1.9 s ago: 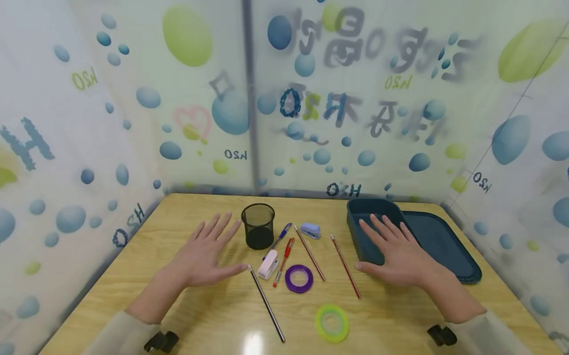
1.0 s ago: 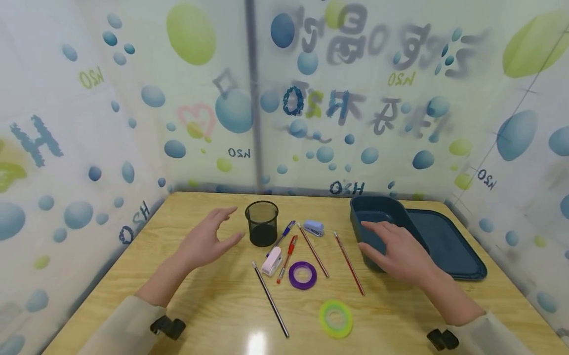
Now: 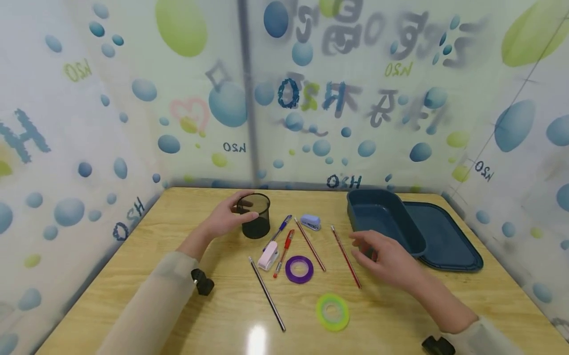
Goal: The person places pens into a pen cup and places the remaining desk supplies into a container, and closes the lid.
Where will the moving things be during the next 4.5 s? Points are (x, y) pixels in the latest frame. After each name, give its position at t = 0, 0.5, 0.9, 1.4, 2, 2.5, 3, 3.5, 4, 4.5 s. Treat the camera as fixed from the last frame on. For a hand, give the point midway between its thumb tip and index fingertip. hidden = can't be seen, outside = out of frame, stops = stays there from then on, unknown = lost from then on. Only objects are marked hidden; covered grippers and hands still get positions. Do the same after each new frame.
red pencil: (309, 244) (309, 244) (309, 244) (310, 245) (314, 247) (314, 246) (312, 239) (311, 230) (307, 217) (297, 199)
right hand: (346, 245) (322, 246) (304, 236) (302, 243) (303, 247) (304, 246) (304, 238) (304, 226) (300, 213) (292, 197)

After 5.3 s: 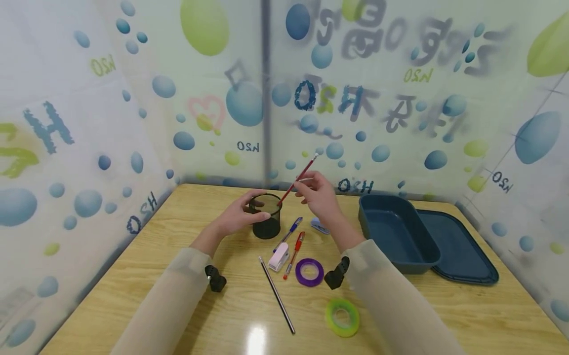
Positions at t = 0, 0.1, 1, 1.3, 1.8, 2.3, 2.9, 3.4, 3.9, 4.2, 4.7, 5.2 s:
red pencil: (297, 179) (295, 183) (277, 208) stops
red pencil: (362, 266) (362, 266) (362, 266) (362, 266) (362, 266) (362, 266) (362, 266) (361, 264) (361, 264) (363, 270) (353, 275) (354, 276)
right hand: (291, 181) (290, 184) (284, 192) (294, 194) (319, 211) (344, 268) (365, 290) (359, 290) (362, 291) (367, 294) (371, 297) (361, 285)

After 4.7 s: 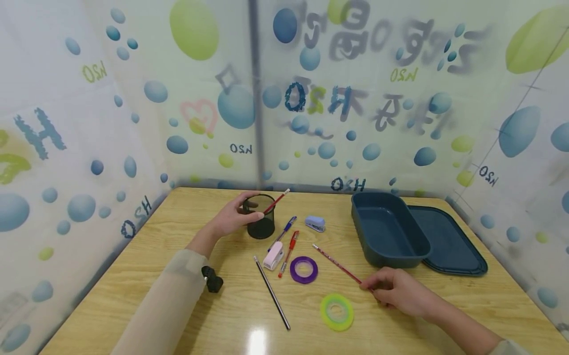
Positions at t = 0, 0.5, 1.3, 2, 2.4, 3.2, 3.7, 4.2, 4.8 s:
red pencil: (342, 268) (343, 269) (343, 269) (342, 268) (335, 256) (320, 227) (301, 195) (283, 194) (272, 205)
right hand: (363, 292) (353, 280) (324, 263) (324, 260) (321, 247) (314, 218) (299, 190) (285, 187) (293, 193)

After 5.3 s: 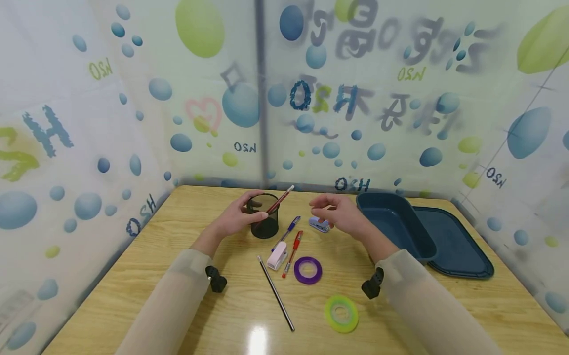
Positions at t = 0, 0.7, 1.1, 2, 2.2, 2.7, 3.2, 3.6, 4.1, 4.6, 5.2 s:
red capped pen: (293, 253) (293, 253) (292, 256) (293, 254) (294, 254) (299, 244) (301, 236) (299, 208) (292, 197) (284, 202) (275, 206)
right hand: (306, 209) (294, 232) (294, 241) (296, 244) (297, 241) (302, 232) (306, 224) (308, 201) (299, 192) (291, 193) (297, 197)

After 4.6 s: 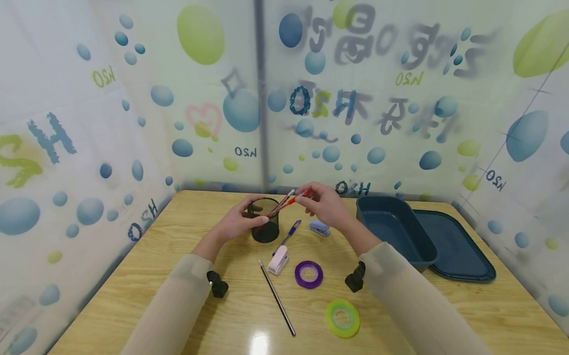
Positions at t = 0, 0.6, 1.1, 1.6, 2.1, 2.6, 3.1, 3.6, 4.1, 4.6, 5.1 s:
right hand: (292, 197) (297, 200) (298, 225) (279, 275) (270, 298) (268, 304) (270, 308) (258, 302) (258, 303) (261, 303) (264, 296)

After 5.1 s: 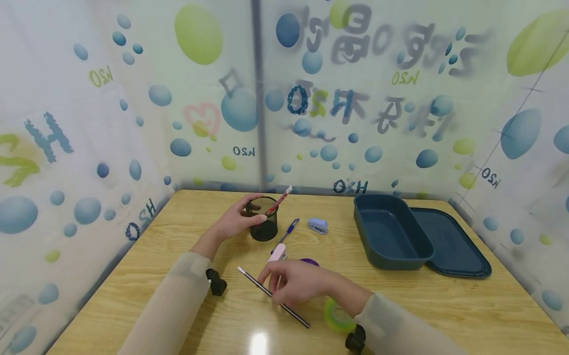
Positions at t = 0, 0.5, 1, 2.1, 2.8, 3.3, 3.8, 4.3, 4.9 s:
black pencil: (273, 297) (279, 261) (299, 197) (277, 204) stops
right hand: (262, 294) (271, 252) (298, 197) (288, 186) (301, 192) (296, 206) (291, 218) (290, 222) (289, 228)

